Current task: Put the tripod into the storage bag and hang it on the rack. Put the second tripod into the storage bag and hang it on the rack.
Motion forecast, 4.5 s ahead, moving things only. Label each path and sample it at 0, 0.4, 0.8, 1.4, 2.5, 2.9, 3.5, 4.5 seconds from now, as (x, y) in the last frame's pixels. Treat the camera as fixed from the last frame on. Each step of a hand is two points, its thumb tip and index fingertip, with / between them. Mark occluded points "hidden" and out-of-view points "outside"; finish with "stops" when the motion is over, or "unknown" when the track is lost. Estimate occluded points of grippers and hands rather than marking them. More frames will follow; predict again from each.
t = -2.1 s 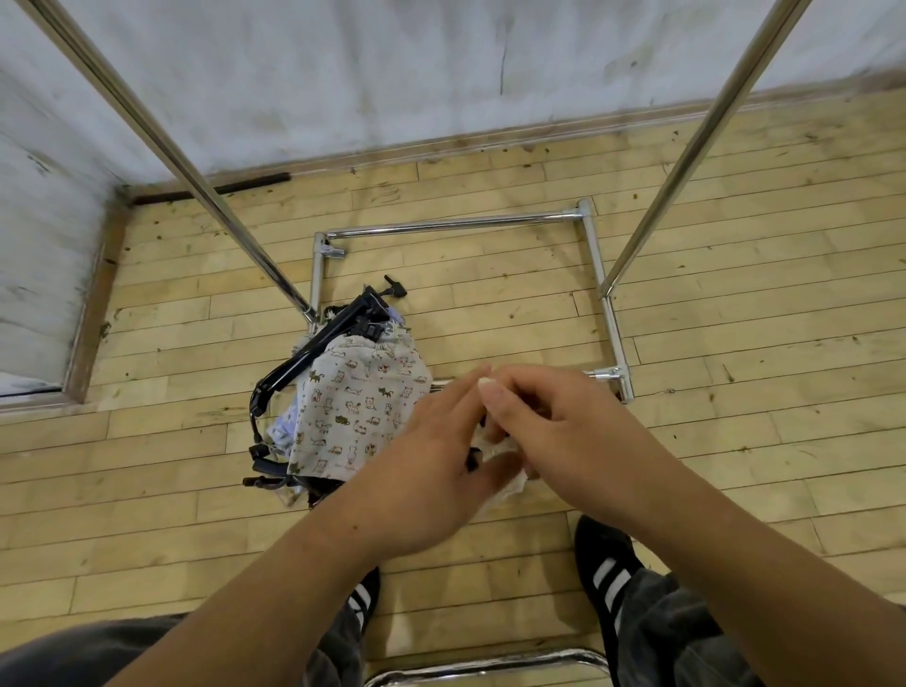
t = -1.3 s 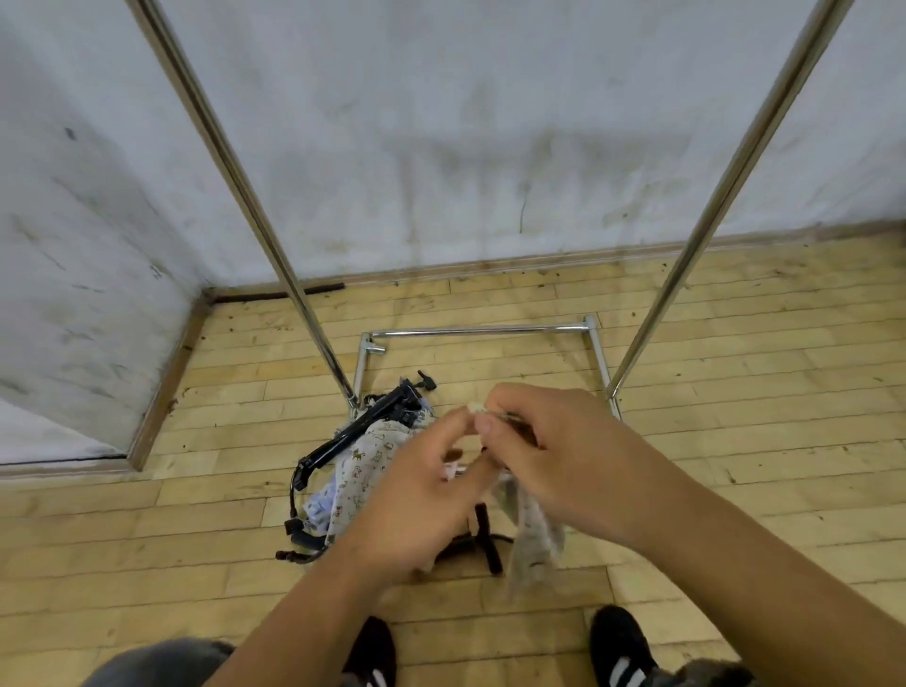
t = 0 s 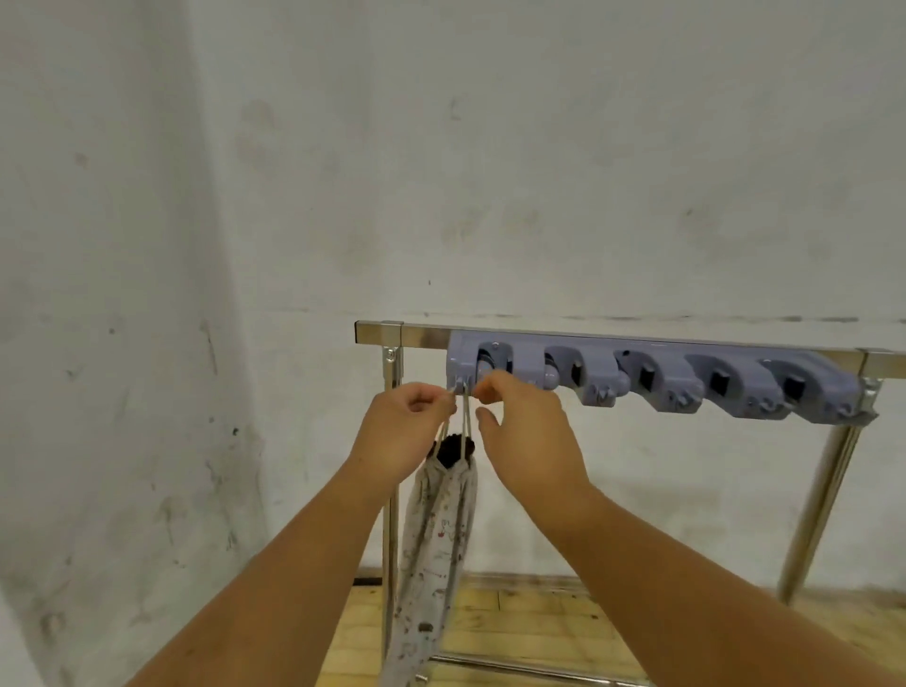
cat-print drawstring bag with a black pump inside: (435, 552) (467, 567) stops
left hand: (451, 391)/(458, 395) (430, 543)/(434, 552) outside outside outside outside outside outside
right hand: (480, 402)/(474, 393) (503, 568)/(504, 568) outside outside outside outside outside outside

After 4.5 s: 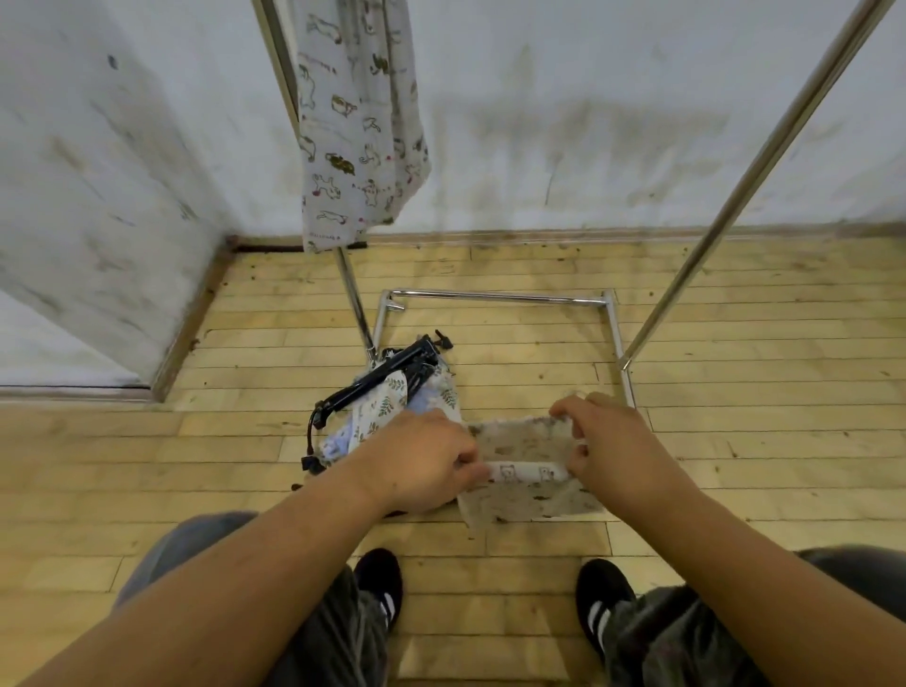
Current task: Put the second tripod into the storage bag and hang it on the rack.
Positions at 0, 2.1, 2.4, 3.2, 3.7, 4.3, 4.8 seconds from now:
cat-print drawstring bag: (524, 475) (412, 413) (426, 393) (493, 402) (522, 411) (493, 414) (500, 385)
black tripod-like hand pump: (372, 380) (379, 367) (371, 354) (584, 327) (569, 312) (598, 322) (628, 297)
left hand: (492, 462)/(464, 476) (333, 411)/(330, 412) (323, 385)/(325, 388) (466, 350)/(468, 281) (461, 330)/(460, 255) (465, 349)/(467, 279) (482, 347)/(462, 294)
right hand: (573, 449)/(549, 414) (425, 419)/(438, 397) (446, 394)/(432, 384) (494, 312)/(472, 370) (504, 375)/(511, 359) (503, 386)/(497, 349) (535, 306)/(522, 321)

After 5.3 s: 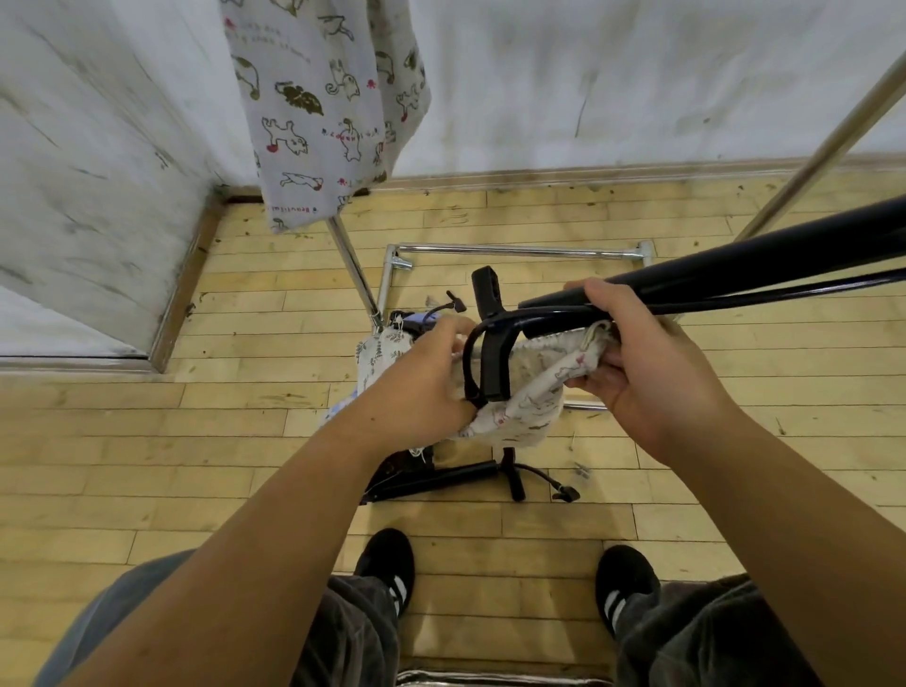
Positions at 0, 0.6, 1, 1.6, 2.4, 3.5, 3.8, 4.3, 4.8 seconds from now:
cat-print drawstring bag: (531, 390) (525, 424) (528, 434) (511, 454) (539, 409) (574, 359) (550, 359) (543, 390) (559, 389)
black tripod-like hand pump: (722, 269) (698, 294) (687, 323) (553, 373) (499, 372) (537, 376) (532, 352) (487, 425) (490, 422)
left hand: (484, 405)/(486, 338) (453, 423)/(461, 322) (463, 419)/(486, 363) (515, 415)/(535, 378) (504, 406)/(494, 371) (558, 395)/(573, 360) (550, 359)/(505, 323) (491, 386)/(498, 377) (465, 396)/(474, 406)
right hand: (585, 288)/(572, 295) (563, 378)/(530, 357) (552, 423)/(539, 374) (524, 421)/(521, 379) (570, 358)/(571, 387) (599, 324)/(578, 320) (583, 328)/(558, 331) (584, 333)/(563, 334) (606, 312)/(580, 321)

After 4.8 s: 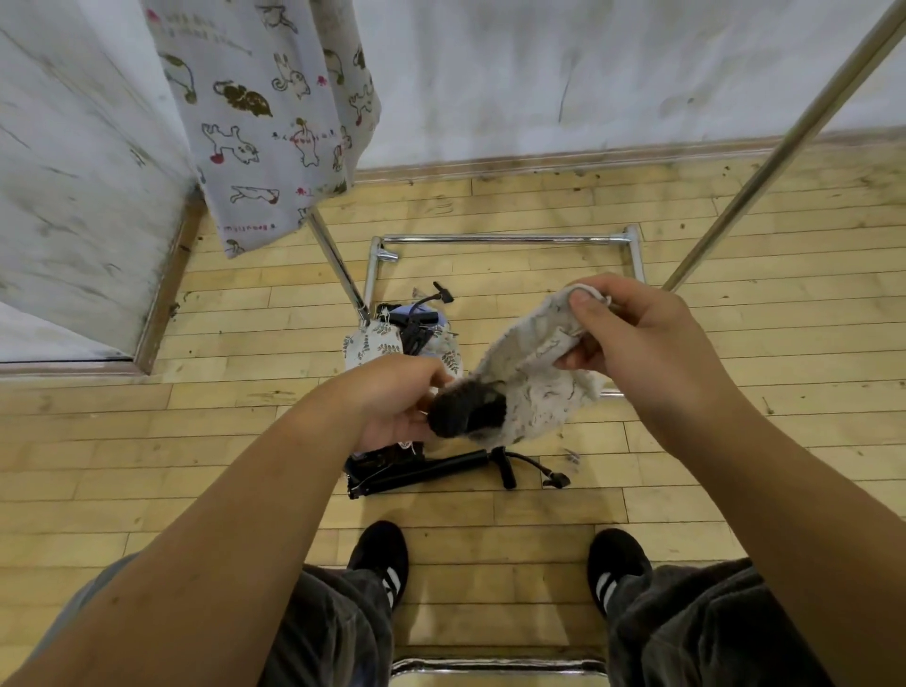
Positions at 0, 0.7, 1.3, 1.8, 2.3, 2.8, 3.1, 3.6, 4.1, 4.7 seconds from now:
cat-print drawstring bag: (535, 375) (524, 374) (508, 369) (513, 385) (508, 404) (522, 383) (527, 389) (510, 366) (541, 381) (528, 410)
black tripod-like hand pump: (467, 411) (483, 313) (445, 348) (513, 362) (504, 385) (523, 394) (508, 378) (524, 386) (538, 340) (488, 362)
left hand: (444, 386)/(454, 396) (443, 342)/(451, 346) (409, 324)/(424, 315) (492, 346)/(482, 318) (497, 353)/(466, 335) (528, 368)/(521, 325) (519, 362)/(522, 330) (535, 343)/(547, 265) (519, 276)/(539, 292) (499, 277)/(503, 255)
right hand: (577, 296)/(551, 305) (562, 313)/(545, 308) (585, 311)/(568, 294) (573, 297)/(558, 286) (543, 316)/(522, 305) (540, 297)/(526, 277) (533, 287)/(507, 273) (533, 279)/(520, 263) (539, 321)/(544, 253) (467, 365)/(471, 326)

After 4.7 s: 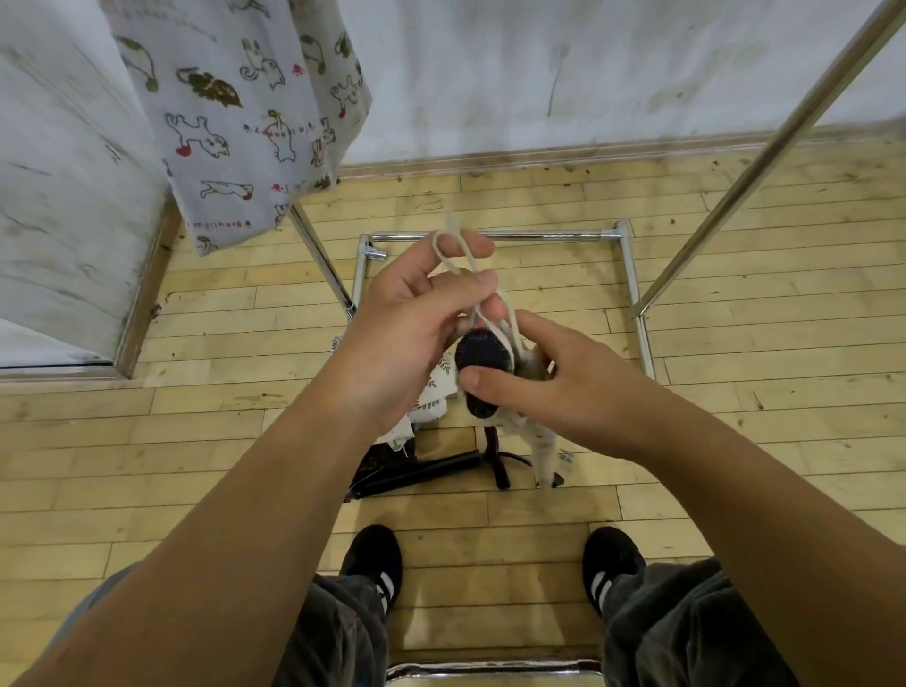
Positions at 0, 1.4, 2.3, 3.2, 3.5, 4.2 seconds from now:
cat-print drawstring bag: (524, 418) (478, 454) (486, 530) hidden hidden outside
black tripod-like hand pump: (481, 368) (462, 416) (534, 463) hidden hidden hidden
left hand: (493, 279)/(496, 256) (500, 299)/(457, 365) (485, 228)/(487, 262) unknown
right hand: (460, 372)/(464, 330) (450, 386)/(439, 394) (473, 294)/(502, 354) unknown

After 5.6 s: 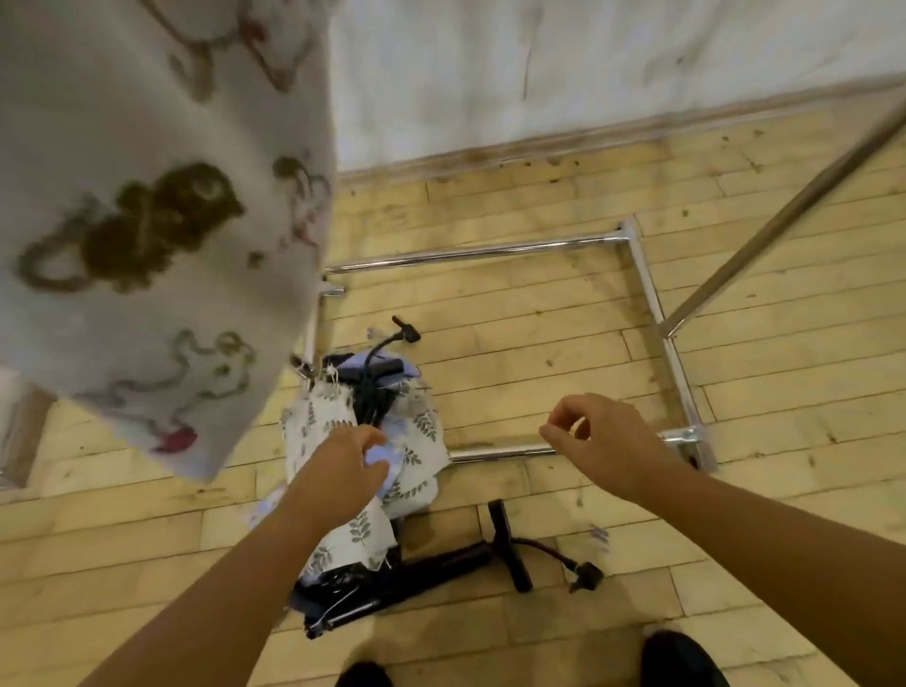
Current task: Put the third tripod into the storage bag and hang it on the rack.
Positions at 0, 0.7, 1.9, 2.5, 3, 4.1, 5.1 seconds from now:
leaf-print drawstring bag: (333, 489) (338, 500) (453, 529) (571, 510) outside outside outside
black tripod-like hand pump with hose: (371, 404) (371, 404) (371, 404) (371, 404) (371, 404) (371, 404) (330, 480)
left hand: (385, 455)/(388, 443) (342, 444)/(331, 449) (453, 487)/(463, 491) (579, 569)/(572, 543) outside outside (321, 594)/(305, 573)
right hand: (541, 432)/(548, 435) (613, 519)/(615, 510) (589, 495)/(594, 498) (629, 469)/(639, 491) outside outside outside

